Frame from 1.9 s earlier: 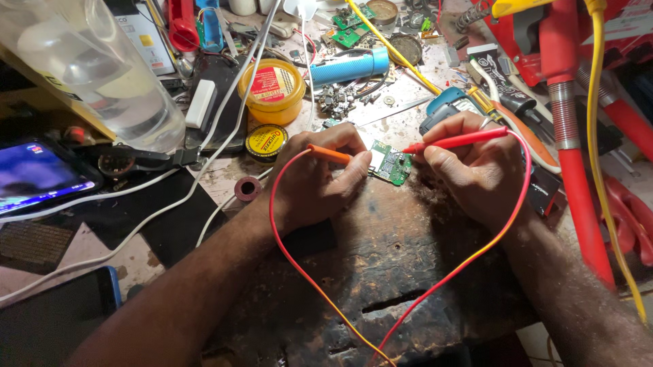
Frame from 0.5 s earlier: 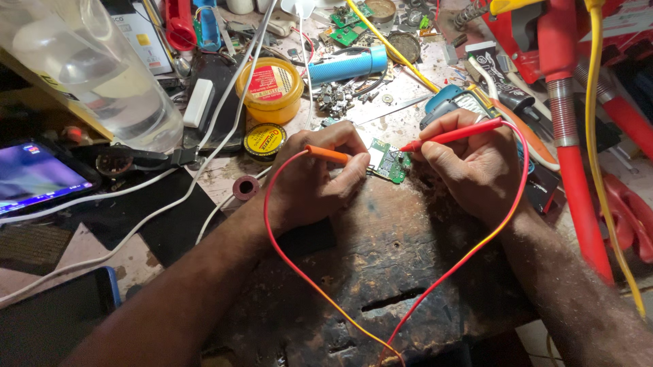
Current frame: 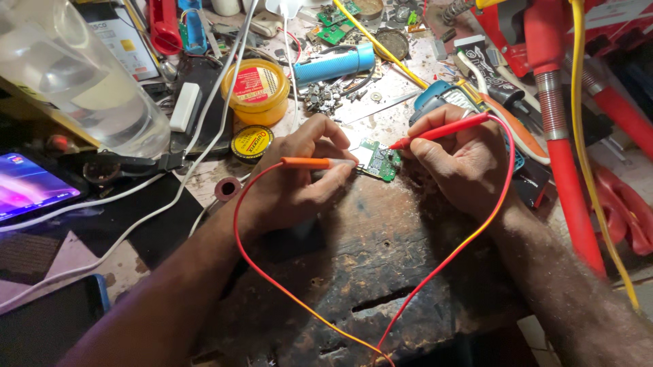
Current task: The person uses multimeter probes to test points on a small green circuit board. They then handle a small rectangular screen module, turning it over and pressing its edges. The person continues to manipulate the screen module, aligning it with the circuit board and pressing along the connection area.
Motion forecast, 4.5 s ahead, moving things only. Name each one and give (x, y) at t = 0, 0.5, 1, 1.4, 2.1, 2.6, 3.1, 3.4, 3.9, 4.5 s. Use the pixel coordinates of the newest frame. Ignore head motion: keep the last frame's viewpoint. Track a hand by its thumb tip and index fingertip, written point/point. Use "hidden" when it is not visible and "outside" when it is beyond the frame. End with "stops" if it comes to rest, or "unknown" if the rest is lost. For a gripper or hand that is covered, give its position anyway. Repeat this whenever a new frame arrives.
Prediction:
orange test probe with lead: (315, 163) (313, 161) (316, 153) (319, 152) (318, 151) (321, 149) (318, 147) stops
red test probe with lead: (441, 131) (444, 129) (448, 130) (452, 128) (451, 129) (456, 125) (453, 124) (453, 125) (451, 126) (447, 128)
left hand: (346, 170)/(340, 149) (346, 169)/(342, 148) (359, 154)/(346, 163) (363, 152)/(348, 164) (360, 153)/(348, 168) (360, 147)/(348, 158) (358, 144)/(348, 158) (357, 145)/(347, 157) (357, 146)/(347, 160) (353, 148)/(345, 165)
right hand: (416, 141)/(415, 139) (418, 139)/(417, 135) (423, 140)/(422, 136) (427, 135)/(426, 134) (425, 139)/(424, 135) (432, 133)/(431, 132) (429, 133)/(427, 131) (428, 132)/(427, 132) (424, 135)/(424, 134) (422, 136)/(420, 136)

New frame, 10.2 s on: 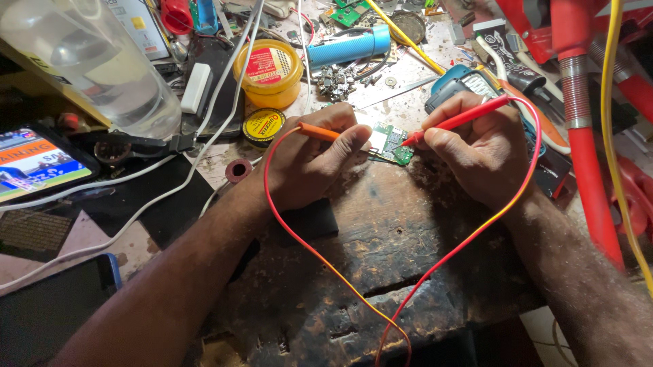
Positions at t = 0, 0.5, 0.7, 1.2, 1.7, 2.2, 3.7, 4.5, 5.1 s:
orange test probe with lead: (325, 134) (326, 133) (326, 133) (326, 134) (326, 134) hidden hidden (348, 170) (388, 191)
red test probe with lead: (456, 121) (456, 121) (456, 122) (456, 121) (454, 122) (478, 111) (456, 116) (458, 111) (414, 150)
left hand: (366, 133)/(355, 147) (366, 133)/(358, 146) (365, 133)/(356, 148) (365, 133)/(353, 146) (366, 133)/(353, 147) (367, 133)/(354, 145) (367, 133)/(354, 148) (379, 142)/(369, 105) (398, 154)/(432, 90)
right hand: (431, 133)/(431, 134) (431, 132)/(431, 135) (431, 133)/(431, 135) (431, 134)/(430, 134) (430, 133)/(430, 133) (449, 121)/(445, 121) (426, 123)/(429, 119) (440, 117)/(431, 88) (405, 150)/(406, 129)

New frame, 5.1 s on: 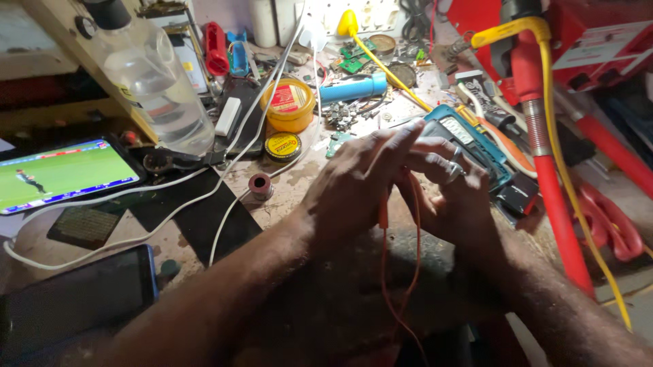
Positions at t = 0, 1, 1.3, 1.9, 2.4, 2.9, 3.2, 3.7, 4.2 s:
green phone circuit board with screen: (377, 160) (377, 160) (377, 160) (377, 160) (363, 149) (378, 137) (371, 145) (358, 153) (362, 144)
red test probe with lead: (406, 173) (362, 148) hidden hidden hidden hidden hidden hidden hidden
left hand: (393, 176)/(417, 123) (383, 144)/(386, 117) (385, 170)/(367, 100) (340, 152)/(331, 112) (337, 146)/(328, 111) (354, 134)/(347, 107) (357, 141)/(351, 111) (361, 139)/(346, 121) (372, 151)/(371, 131)
right hand: (398, 173)/(399, 155) (401, 194)/(397, 169) outside (624, 97)/(620, 83) (360, 167)/(369, 129) (409, 121)/(383, 134) (400, 128)/(369, 142) (387, 141)/(362, 157) (392, 136)/(371, 138)

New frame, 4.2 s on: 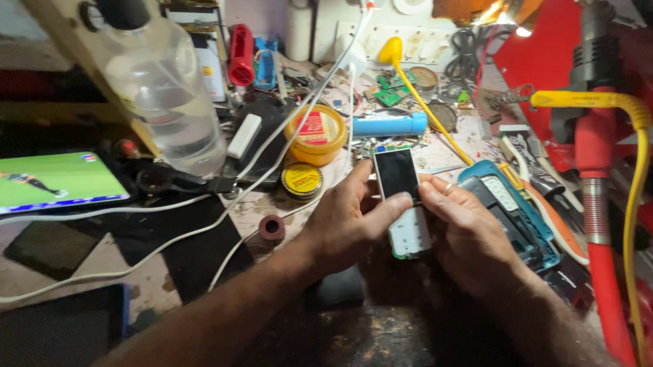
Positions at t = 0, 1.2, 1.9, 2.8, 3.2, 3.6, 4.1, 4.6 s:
green phone circuit board with screen: (402, 202) (375, 173) (376, 166) (384, 168) (386, 171) (376, 158) (372, 154) (369, 153)
left hand: (403, 201)/(402, 175) (376, 193)/(385, 181) (377, 178)/(392, 161) (387, 201)/(389, 161) (386, 206)/(389, 162) (380, 193)/(377, 163) (380, 187)/(387, 176) (371, 173)/(388, 167)
right hand: (425, 186)/(400, 183) (401, 211)/(385, 175) (405, 201)/(404, 173) (412, 202)/(405, 191) (409, 206)/(406, 192) (422, 192)/(412, 186) (419, 193)/(404, 187) (401, 206)/(391, 183)

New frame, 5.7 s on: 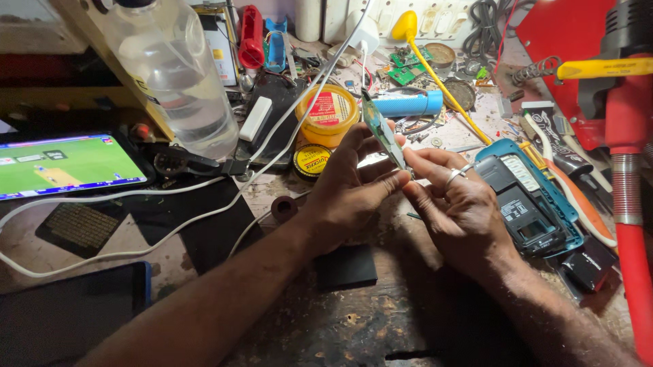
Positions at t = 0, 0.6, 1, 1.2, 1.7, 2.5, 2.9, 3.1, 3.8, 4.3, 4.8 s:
green phone circuit board with screen: (387, 135) (388, 138) (388, 135) (391, 135) (393, 134) (394, 132) (390, 129) (389, 129) (409, 172) (420, 180) (402, 162)
left hand: (404, 179)/(392, 136) (406, 183)/(394, 139) (404, 180)/(394, 123) (403, 182)/(398, 121) (406, 179)/(407, 118) (402, 173)/(412, 134) (398, 170)/(411, 149) (391, 165)/(400, 145) (414, 169)/(424, 166) (411, 165)/(416, 178) (381, 140)/(390, 154)
right hand: (406, 187)/(405, 155) (405, 182)/(404, 156) (404, 183)/(405, 150) (403, 185)/(408, 151) (405, 187)/(414, 156) (409, 188)/(414, 155) (406, 191)/(412, 156) (416, 184)/(420, 160) (430, 178)/(431, 142) (446, 178)/(431, 151) (445, 173)/(432, 155)

